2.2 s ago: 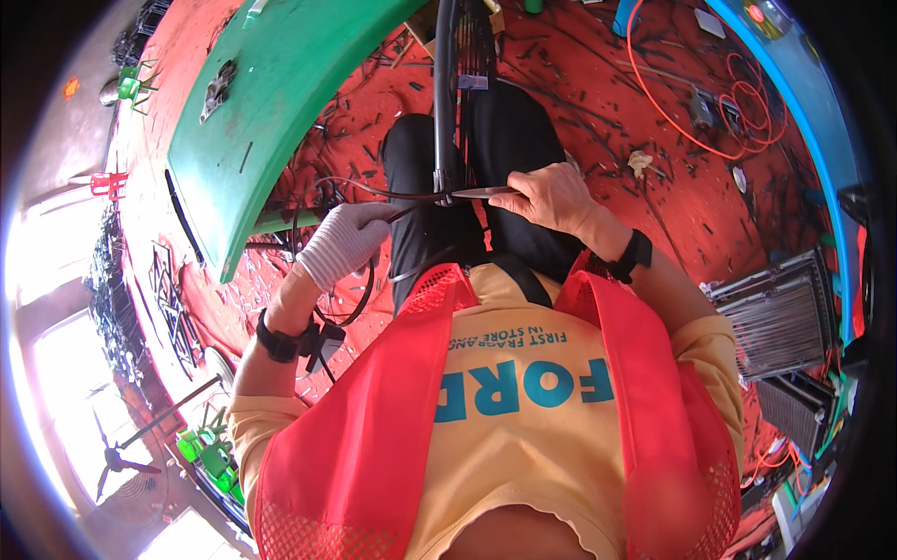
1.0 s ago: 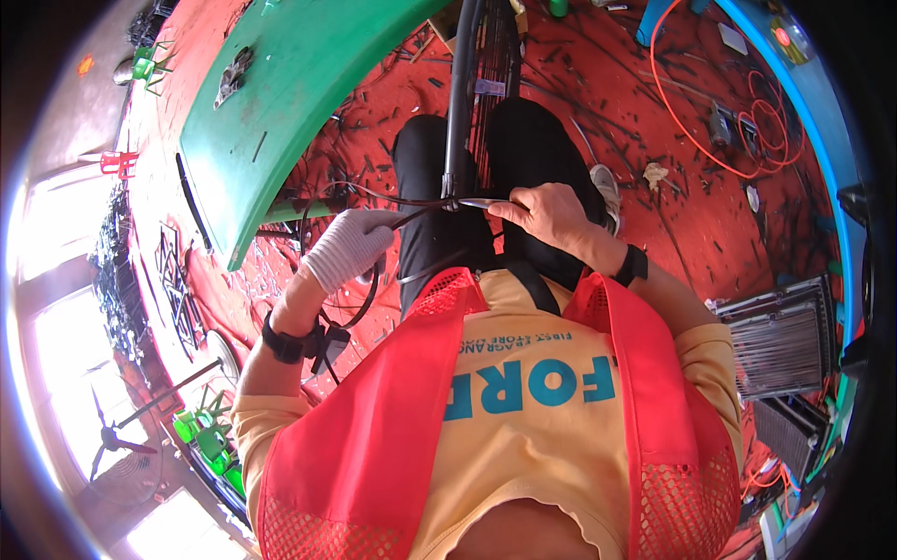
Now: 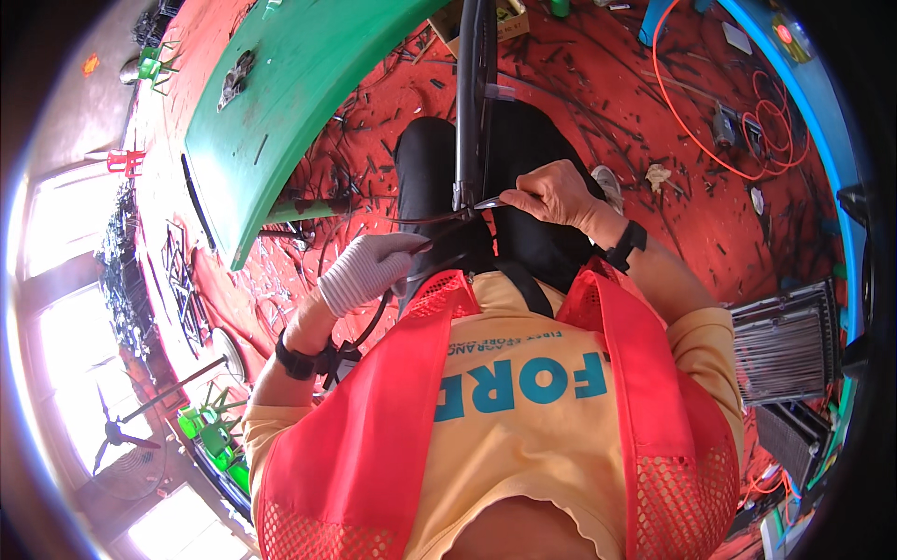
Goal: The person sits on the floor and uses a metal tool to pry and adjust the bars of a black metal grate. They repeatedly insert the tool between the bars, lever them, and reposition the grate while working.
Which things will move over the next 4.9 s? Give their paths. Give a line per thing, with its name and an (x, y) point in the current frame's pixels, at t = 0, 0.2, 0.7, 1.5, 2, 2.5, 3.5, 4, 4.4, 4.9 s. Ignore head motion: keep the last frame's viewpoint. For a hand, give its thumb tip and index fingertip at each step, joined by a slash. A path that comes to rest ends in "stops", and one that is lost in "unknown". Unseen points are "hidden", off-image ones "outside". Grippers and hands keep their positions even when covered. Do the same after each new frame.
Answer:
black slatted metal grate: (478, 92) (480, 86) (493, 84) (488, 89) (490, 88) (490, 82) (502, 80) (522, 84) (504, 84) (485, 87)
pointed metal prying tool: (496, 202) (490, 202) (499, 199) (492, 204) (478, 205) (476, 204) (565, 195) (517, 187) (515, 201) (448, 201)
long dark wicker strip: (406, 220) (394, 217) (430, 205) (419, 205) (452, 208) (467, 206) (515, 202) (512, 205) (453, 218) (352, 177)
left hand: (406, 259)/(424, 247) (412, 262)/(431, 249) (426, 228)/(440, 216) (438, 233)/(446, 229) (440, 216)/(431, 219) (452, 205)/(437, 211) (461, 179)/(457, 160) (499, 223)/(505, 213) (458, 198)/(448, 209) (413, 206)/(400, 209)
right hand: (502, 199)/(533, 203) (499, 200)/(536, 203) (506, 200)/(541, 202) (496, 200)/(517, 201) (482, 203)/(511, 202) (485, 203)/(511, 207) (571, 205)/(575, 207) (525, 197)/(531, 191) (521, 199)/(522, 211) (459, 197)/(464, 199)

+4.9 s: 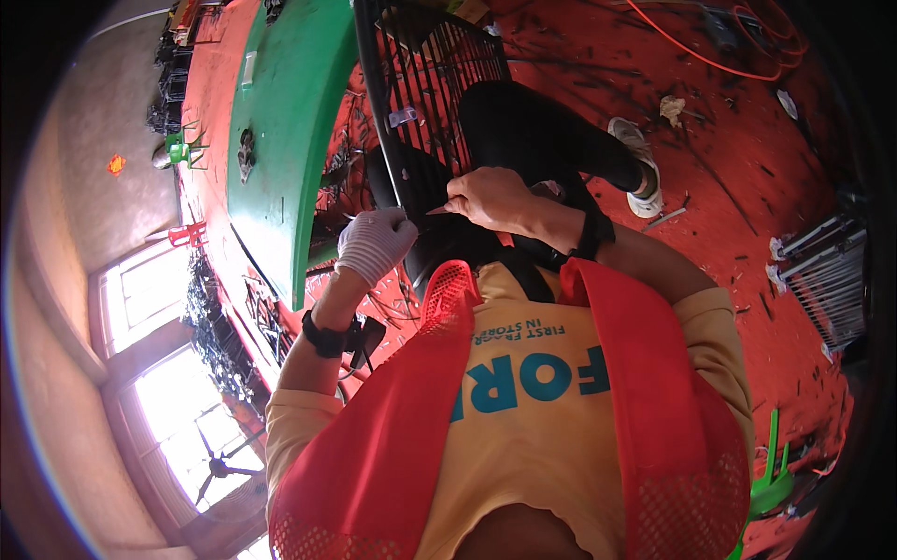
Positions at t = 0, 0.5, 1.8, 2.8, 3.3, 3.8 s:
pointed metal prying tool: (442, 210) (431, 211) (424, 216) stops
long dark wicker strip: (348, 217) (345, 216) (310, 204) (337, 209) (338, 210) hidden
right hand: (449, 204)/(458, 203) (435, 210)/(447, 206) (419, 205)/(434, 205) stops

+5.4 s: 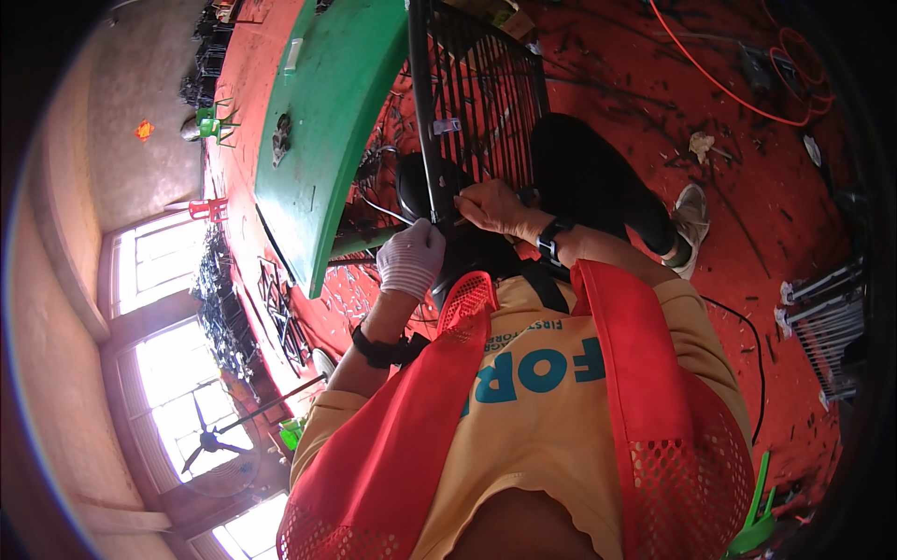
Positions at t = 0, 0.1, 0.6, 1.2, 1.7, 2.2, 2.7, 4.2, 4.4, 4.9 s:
black slatted metal grate: (479, 101) (480, 100) (477, 101) (479, 103) (478, 105) (479, 104) (478, 103) (467, 116) stops
pointed metal prying tool: (458, 221) (458, 219) (455, 224) (461, 222) (457, 226) (460, 225) (459, 226) (456, 199) stops
long dark wicker strip: (371, 203) (371, 201) (371, 201) (361, 196) (356, 196) (353, 194) (342, 189) (350, 195) (361, 191) (359, 200)
left hand: (434, 229)/(426, 238) (432, 228)/(424, 237) (431, 232)/(426, 237) (433, 232)/(422, 234) (429, 231)/(420, 235) (436, 229)/(425, 231) (439, 232)/(428, 230) (452, 244)/(444, 217) (457, 242)/(449, 218) (453, 236)/(442, 219)
right hand: (456, 203)/(469, 209) (454, 201)/(469, 207) (450, 203)/(460, 203) (473, 213)/(480, 203) (471, 232)/(475, 225) (472, 230)/(474, 222) (468, 229)/(473, 223) stops

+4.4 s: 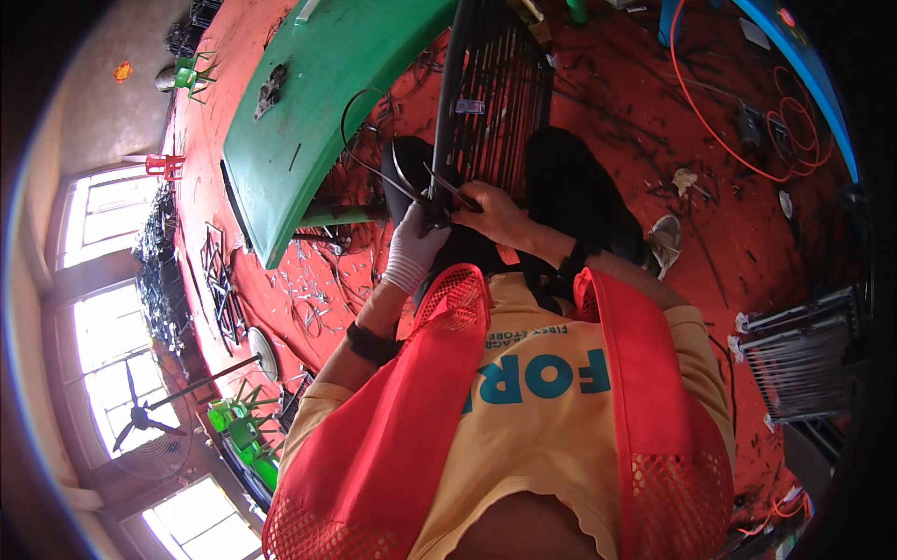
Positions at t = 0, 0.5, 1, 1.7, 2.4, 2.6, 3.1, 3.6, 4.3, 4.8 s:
black slatted metal grate: (493, 104) (495, 107) (494, 104) (492, 105) (495, 112) (495, 112) (492, 107) (477, 115) (485, 110) (513, 107)
pointed metal prying tool: (451, 189) (453, 187) (446, 187) (436, 187) (603, 183) (584, 181) (522, 178) (595, 179) (651, 228) (511, 209)
long dark wicker strip: (355, 157) (351, 165) (344, 190) (347, 162) (455, 209) (486, 231) (431, 210) (530, 208) (571, 223) (580, 195)
left hand: (447, 228)/(442, 202) (444, 221)/(435, 202) (415, 214)/(413, 203) (421, 215)/(419, 202) (459, 238)/(426, 195) (439, 279)/(453, 275) (519, 232)/(499, 201) (480, 221)/(469, 212) (498, 223)/(483, 214) (489, 211)/(474, 199)
right hand: (452, 219)/(455, 205) (455, 218)/(451, 210) (444, 212)/(438, 203) (432, 208)/(437, 214) (607, 205)/(609, 208) (646, 227)/(653, 228) (529, 201)/(528, 194) (597, 205)/(603, 204) (650, 232)/(654, 231) (504, 219)/(501, 204)

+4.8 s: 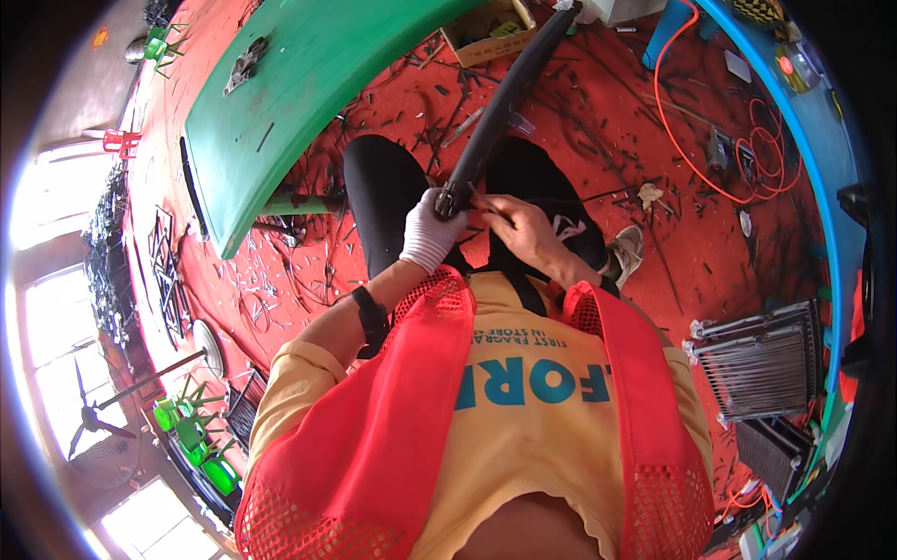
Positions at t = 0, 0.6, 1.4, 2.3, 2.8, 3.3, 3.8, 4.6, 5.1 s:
black slatted metal grate: (505, 109) (523, 114) (535, 113) (520, 121) (518, 125) (514, 120) (524, 116) (357, 155) (346, 143)
pointed metal prying tool: (491, 210) (535, 214) (527, 221) (523, 206) (523, 205) (507, 203) (498, 220) (401, 277) (404, 200)
long dark wicker strip: (561, 202) (508, 264) (297, 155) (465, 235) (480, 246) (462, 241) (429, 267) (377, 310) (405, 246)
left hand: (464, 210)/(448, 197) (521, 248)/(505, 225) (483, 230)/(486, 221) (481, 248)/(477, 225) (492, 254)/(486, 236) (481, 183)/(485, 188) (505, 160)/(498, 160) (312, 260)/(328, 246) (320, 228)/(339, 215)
right hand: (483, 220)/(480, 204) (516, 236)/(523, 231) (510, 237)/(514, 230) (510, 237)/(512, 235) (510, 240)/(517, 243) (491, 237)/(497, 242) (485, 251)/(488, 255) (403, 299)/(414, 298) (410, 226)/(429, 218)

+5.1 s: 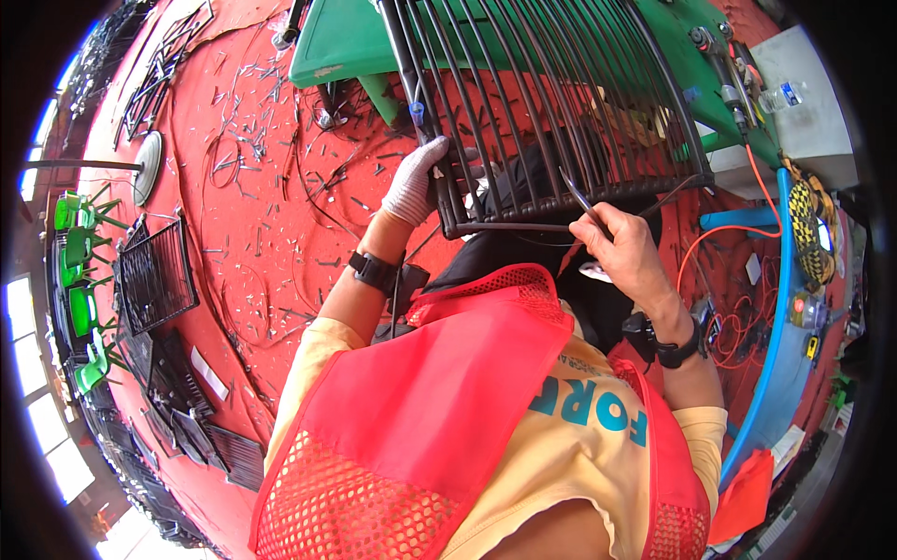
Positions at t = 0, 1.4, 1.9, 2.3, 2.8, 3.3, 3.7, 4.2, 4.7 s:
black slatted metal grate: (547, 105) (510, 101) (501, 93) (573, 99) (599, 108) (574, 95) (534, 101) (519, 103) (529, 86)
pointed metal prying tool: (583, 202) (698, 188) (676, 189) (670, 199) (660, 199) (663, 198) (673, 186) (686, 261) (673, 236)
long dark wicker strip: (526, 227) (594, 206) stops
left hand: (439, 140)/(459, 144) (346, 116)/(361, 134) (313, 150)/(314, 146) (504, 201)/(505, 153) (555, 270)/(567, 268) (446, 176)/(456, 156) (328, 202)/(318, 191) (349, 209)/(363, 197) (385, 198)/(379, 177)
right hand: (576, 226)/(585, 230) (686, 208)/(689, 219) (662, 211)/(669, 218) (659, 210)/(659, 224) (663, 220)/(669, 215) (664, 215)/(666, 209) (664, 193)/(666, 193) (679, 240)/(673, 245) (655, 220)/(664, 216)

